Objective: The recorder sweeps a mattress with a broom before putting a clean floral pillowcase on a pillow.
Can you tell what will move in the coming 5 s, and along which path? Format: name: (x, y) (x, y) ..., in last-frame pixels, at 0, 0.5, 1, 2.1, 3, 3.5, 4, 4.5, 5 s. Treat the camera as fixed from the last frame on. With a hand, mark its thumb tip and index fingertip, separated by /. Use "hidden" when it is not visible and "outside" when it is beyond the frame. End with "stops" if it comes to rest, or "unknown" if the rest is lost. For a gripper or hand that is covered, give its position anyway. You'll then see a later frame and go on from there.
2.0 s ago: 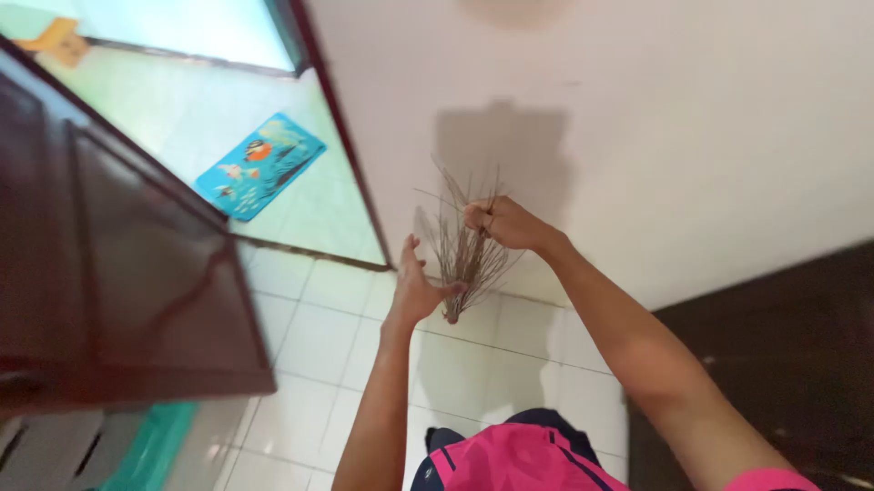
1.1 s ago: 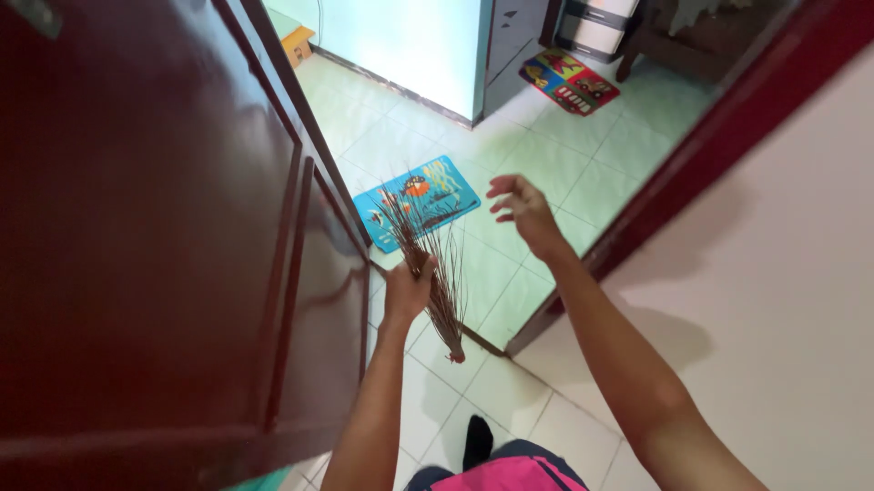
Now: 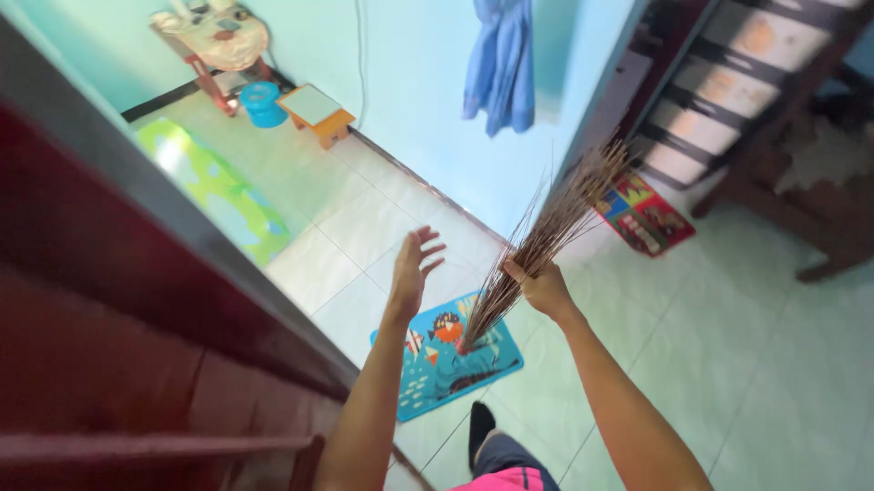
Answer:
stick broom with red binding: (537, 248) (472, 140) (381, 60) outside outside outside outside outside outside
left hand: (411, 235)/(429, 228) (335, 173)/(397, 154) (346, 110)/(336, 113) (29, 150)/(52, 155) outside outside outside outside outside
right hand: (506, 263)/(508, 264) (456, 152)/(456, 156) (369, 78)/(372, 83) (117, 139)/(93, 138) outside outside outside outside outside

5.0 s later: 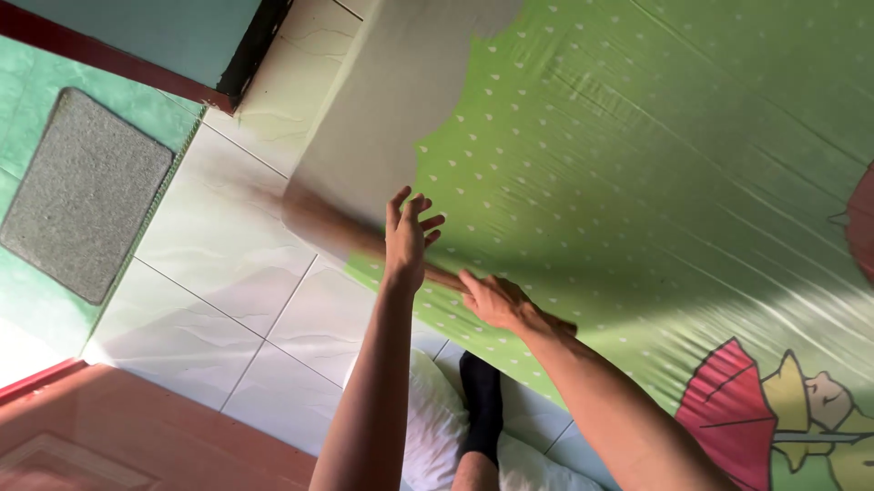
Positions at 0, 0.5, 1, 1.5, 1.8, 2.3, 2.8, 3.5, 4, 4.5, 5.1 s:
stick broom with red binding: (369, 241) (690, 100) (369, 332) (748, 138) (409, 160) (848, 29) (415, 134) (786, 181) (869, 277) (855, 350) outside
left hand: (417, 200)/(408, 187) (327, 228)/(321, 215) (385, 275)/(373, 265) (377, 238)/(367, 226) (378, 218)/(366, 211) (407, 80)/(385, 68) (402, 91)/(389, 73) (587, 145)/(577, 136) (758, 228)/(746, 209) (834, 342)/(817, 318) outside
right hand: (468, 287)/(470, 274) (659, 189)/(677, 185) (462, 345)/(454, 325) (675, 239)/(677, 244) (491, 271)/(494, 257) (772, 116)/(825, 87) (493, 166)/(485, 155) (725, 264)/(723, 267) (766, 332)/(787, 321) (776, 424)/(777, 421) outside

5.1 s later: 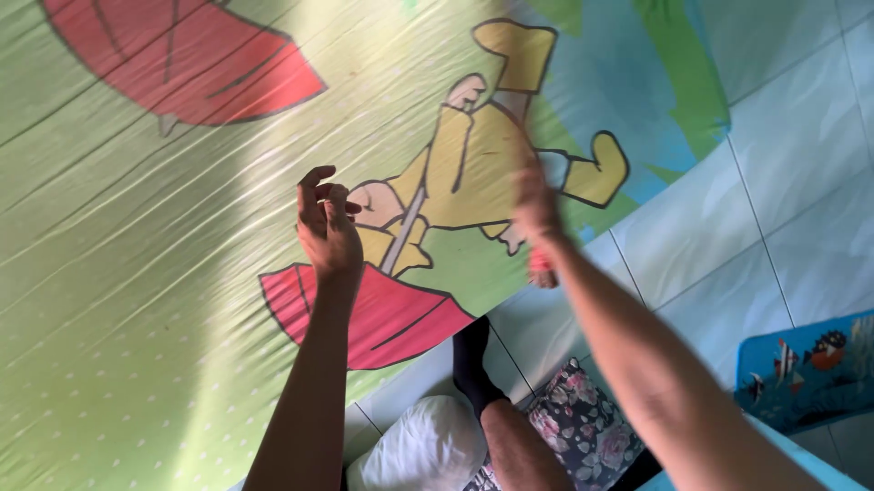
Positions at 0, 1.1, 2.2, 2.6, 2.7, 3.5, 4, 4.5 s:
stick broom with red binding: (516, 130) (388, 200) (308, 221) (487, 210) (594, 218) (184, 372) (170, 400) (155, 488)
left hand: (336, 187)/(331, 171) (392, 274)/(397, 254) (273, 324)/(284, 298) (234, 356)/(253, 322) (236, 360)/(257, 324) outside/(122, 486) outside outside
right hand: (523, 178)/(527, 164) (462, 328)/(462, 312) (379, 315)/(386, 303) (487, 294)/(497, 290) (554, 296)/(565, 294) (326, 368)/(325, 352) (224, 404)/(232, 382) (232, 464)/(226, 446)

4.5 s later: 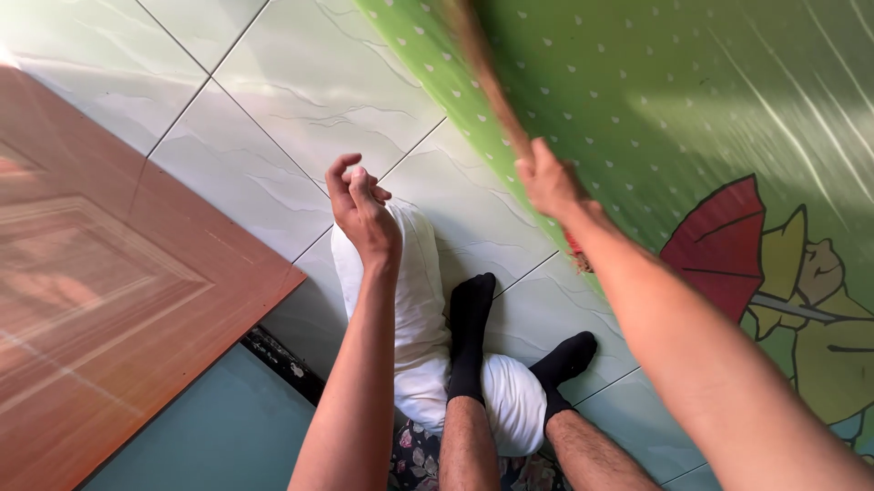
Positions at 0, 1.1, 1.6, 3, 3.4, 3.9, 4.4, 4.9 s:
stick broom with red binding: (485, 75) (784, 459) (727, 300) outside outside outside outside outside
left hand: (359, 169)/(362, 157) (783, 289)/(774, 282) (776, 329)/(768, 320) outside outside outside outside outside
right hand: (523, 162)/(534, 150) (708, 442)/(695, 446) (637, 367)/(635, 358) outside outside outside outside outside

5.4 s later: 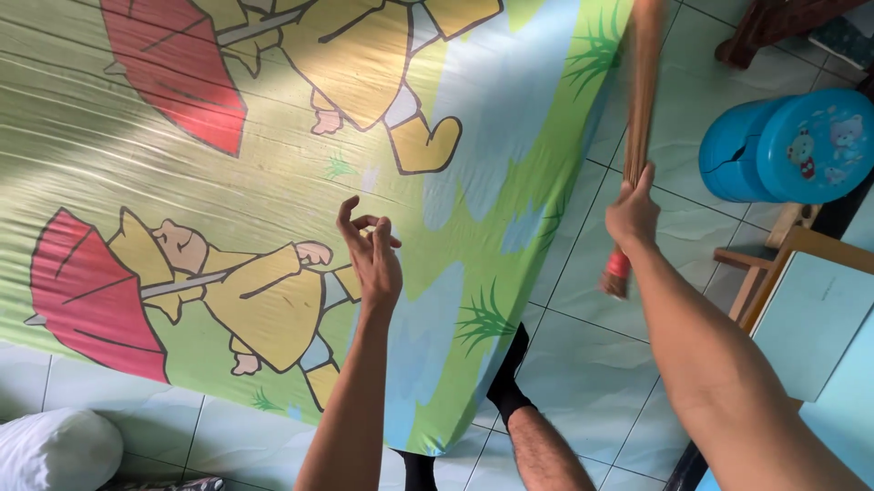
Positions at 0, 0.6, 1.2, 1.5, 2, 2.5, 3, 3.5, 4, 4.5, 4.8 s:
stick broom with red binding: (639, 109) (430, 158) (669, 94) (569, 96) (599, 173) outside outside outside outside outside outside
left hand: (382, 220)/(354, 198) (367, 244)/(342, 223) (451, 226)/(457, 219) (569, 192)/(516, 152) (690, 400)/(664, 404) outside outside outside outside outside outside
right hand: (622, 184)/(646, 158) (519, 255)/(529, 230) (628, 194)/(633, 208) (580, 281)/(591, 277) (572, 400)/(610, 372) outside outside outside outside outside outside

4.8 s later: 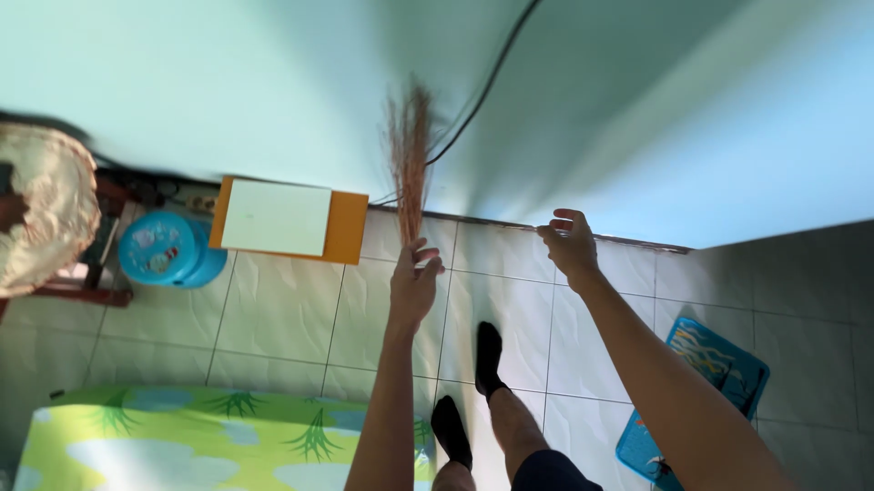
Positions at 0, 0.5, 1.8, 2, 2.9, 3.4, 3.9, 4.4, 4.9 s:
left hand: (435, 260)/(425, 240) (627, 275)/(618, 258) outside outside outside outside outside outside outside
right hand: (540, 231)/(557, 214) (766, 288)/(761, 278) outside outside outside outside outside outside outside

